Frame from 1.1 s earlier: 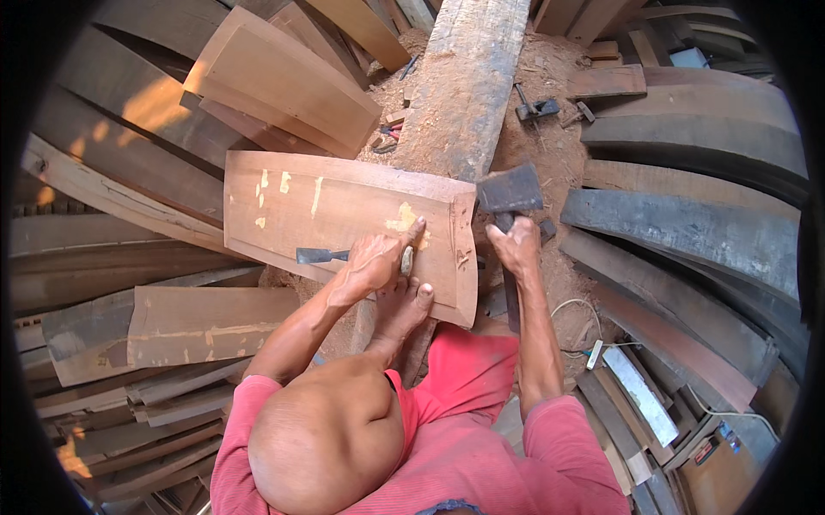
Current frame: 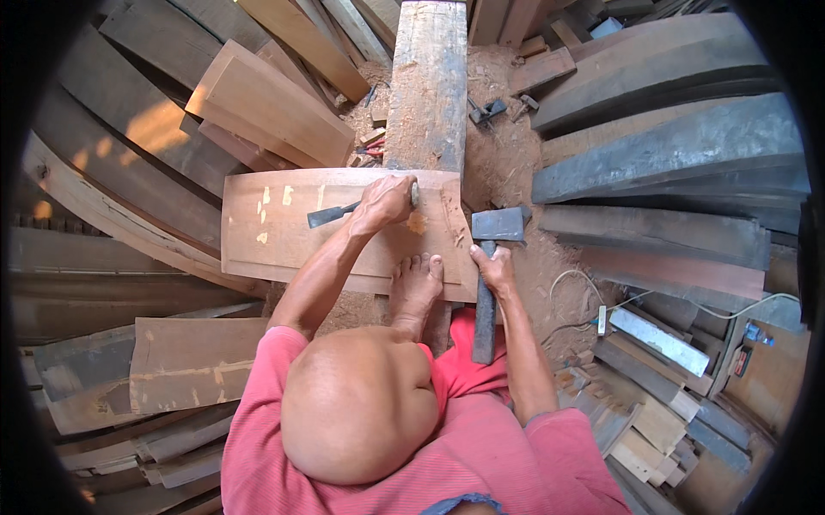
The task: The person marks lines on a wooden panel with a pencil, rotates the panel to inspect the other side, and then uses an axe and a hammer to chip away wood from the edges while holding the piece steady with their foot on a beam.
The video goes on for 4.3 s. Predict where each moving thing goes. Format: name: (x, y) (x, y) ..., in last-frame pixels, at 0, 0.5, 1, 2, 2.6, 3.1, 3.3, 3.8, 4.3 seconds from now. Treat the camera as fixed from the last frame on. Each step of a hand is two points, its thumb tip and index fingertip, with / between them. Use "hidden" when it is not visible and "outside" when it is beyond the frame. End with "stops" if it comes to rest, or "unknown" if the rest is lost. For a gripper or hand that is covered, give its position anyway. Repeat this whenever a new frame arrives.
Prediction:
chisel with pale worn handle end: (353, 209) (451, 154) (459, 165) (450, 139) (457, 162) (448, 193) (453, 182) (458, 160) (462, 169)
dark wooden mallet: (492, 247) (563, 193) (658, 262) (603, 235) (666, 286) (498, 195) (554, 180) (661, 248) (679, 269)
left hand: (407, 200)/(408, 188) (487, 157)/(477, 151) (486, 169)/(481, 161) (480, 141)/(476, 134) (485, 164)/(482, 158) (486, 189)/(484, 175) (476, 176)/(473, 168) (486, 160)/(485, 154) (487, 173)/(487, 163)
right hand: (472, 249)/(478, 259) (523, 200)/(526, 202) (623, 242)/(624, 229) (538, 238)/(547, 237) (611, 253)/(622, 256) (510, 215)/(524, 211) (512, 212)/(526, 208) (595, 229)/(609, 231) (623, 234)/(638, 240)

